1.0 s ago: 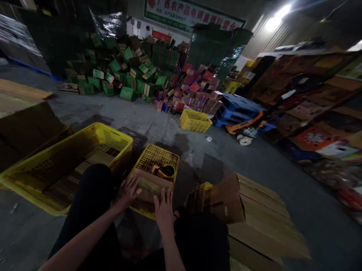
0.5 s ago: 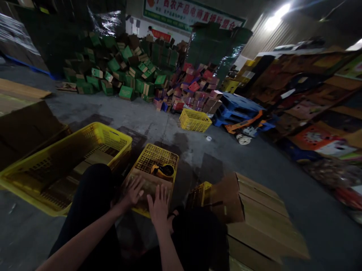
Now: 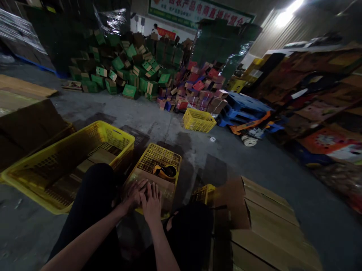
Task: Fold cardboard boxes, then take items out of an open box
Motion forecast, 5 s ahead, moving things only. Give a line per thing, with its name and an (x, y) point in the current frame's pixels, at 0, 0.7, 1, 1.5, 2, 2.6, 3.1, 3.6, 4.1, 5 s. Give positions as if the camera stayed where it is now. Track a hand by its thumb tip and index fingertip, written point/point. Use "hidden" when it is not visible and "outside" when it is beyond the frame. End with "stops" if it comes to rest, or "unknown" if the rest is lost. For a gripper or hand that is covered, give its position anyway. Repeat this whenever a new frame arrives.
left hand: (142, 192)/(150, 184) (137, 183)/(137, 172) (135, 183)/(134, 172) (145, 204)/(145, 189) (140, 203)/(148, 194) (133, 193)/(134, 184) (142, 191)/(140, 179) (145, 193)/(147, 182) (148, 203)/(155, 190) (139, 188)/(137, 174)
right hand: (142, 194)/(149, 182) (158, 194)/(167, 187) (162, 195)/(171, 188) (146, 204)/(159, 192) (143, 205)/(149, 194) (160, 204)/(163, 199) (151, 200)/(160, 192) (145, 196)/(156, 188) (149, 196)/(156, 188) (157, 196)/(168, 189)

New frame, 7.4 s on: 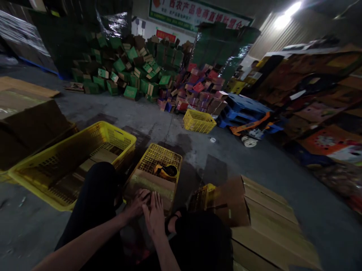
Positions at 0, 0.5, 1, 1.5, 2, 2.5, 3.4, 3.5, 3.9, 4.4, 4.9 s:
left hand: (145, 204)/(153, 195) (140, 196)/(145, 187) (140, 187)/(143, 179) (137, 183)/(136, 173) (148, 207)/(156, 199) (145, 192)/(147, 182) unknown
right hand: (143, 205)/(152, 192) (137, 196)/(145, 183) (142, 193)/(148, 182) (159, 194)/(168, 187) (145, 204)/(152, 189) (159, 198)/(166, 189) (141, 195)/(144, 185) (144, 193)/(147, 184) (160, 192)/(166, 184) (144, 205)/(152, 190) (152, 200)/(158, 190)

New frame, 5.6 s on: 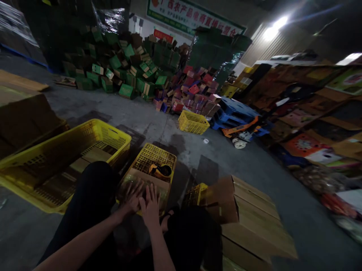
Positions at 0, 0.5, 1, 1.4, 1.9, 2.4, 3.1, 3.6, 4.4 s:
small brown taped cardboard box: (144, 190) (145, 188) (145, 188) (146, 190) (147, 191) (159, 189) (150, 182) stops
left hand: (142, 199)/(146, 187) (138, 190)/(137, 178) (139, 192)/(146, 182) (134, 183)/(133, 171) (132, 183)/(129, 172) (144, 188)/(145, 186) (137, 191)/(141, 176) (138, 190)/(141, 176) (144, 194)/(153, 183)
right hand: (141, 198)/(148, 185) (154, 187)/(160, 182) (138, 190)/(145, 179) (157, 189)/(165, 183) (166, 192)/(167, 186) (152, 193)/(164, 179) (132, 192)/(141, 176) (148, 196)/(156, 181) (147, 193)/(154, 180)

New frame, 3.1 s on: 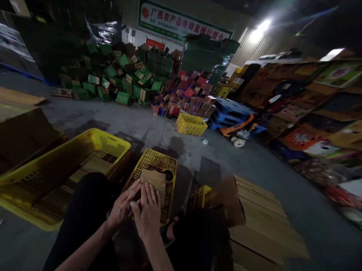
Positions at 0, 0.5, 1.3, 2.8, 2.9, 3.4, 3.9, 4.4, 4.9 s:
left hand: (139, 200)/(142, 184) (140, 199)/(142, 184) (146, 202)/(155, 190) (145, 191)/(146, 175) (146, 191)/(146, 175) (138, 197)/(143, 185) (137, 200)/(143, 187) (139, 204)/(141, 189) (148, 192)/(148, 176)
right hand: (133, 201)/(142, 184) (150, 204)/(158, 188) (149, 202)/(155, 187) (156, 191)/(160, 180) (155, 191)/(159, 180) (143, 195)/(148, 183) (133, 184)/(140, 175) (146, 202)/(151, 188) (154, 192)/(160, 181)

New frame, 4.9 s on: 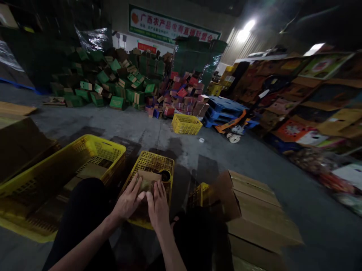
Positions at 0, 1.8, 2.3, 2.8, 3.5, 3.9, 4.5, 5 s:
small brown taped cardboard box: (147, 190) (152, 202) (149, 202) stops
right hand: (149, 192)/(155, 181) (124, 207)/(132, 192) (134, 198)/(136, 193) (122, 196)/(129, 188) (152, 202)/(156, 195) (163, 201)/(166, 196) (166, 201)/(163, 198) (153, 205)/(163, 198)

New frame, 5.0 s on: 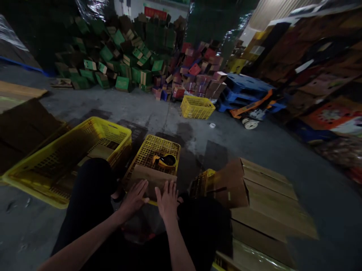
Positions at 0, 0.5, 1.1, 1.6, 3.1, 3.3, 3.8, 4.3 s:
left hand: (146, 196)/(148, 183) (137, 186)/(140, 177) (143, 188)/(145, 178) (140, 186)/(138, 174) (128, 176)/(132, 171) (134, 181)/(137, 172) (139, 184)/(139, 173) (163, 197)/(171, 188)
right hand: (157, 188)/(167, 181) (139, 190)/(144, 180) (152, 188)/(155, 181) (163, 190)/(170, 184) (129, 183)/(130, 172) (135, 183)/(137, 172) (167, 187)/(171, 180) (168, 188)/(171, 181)

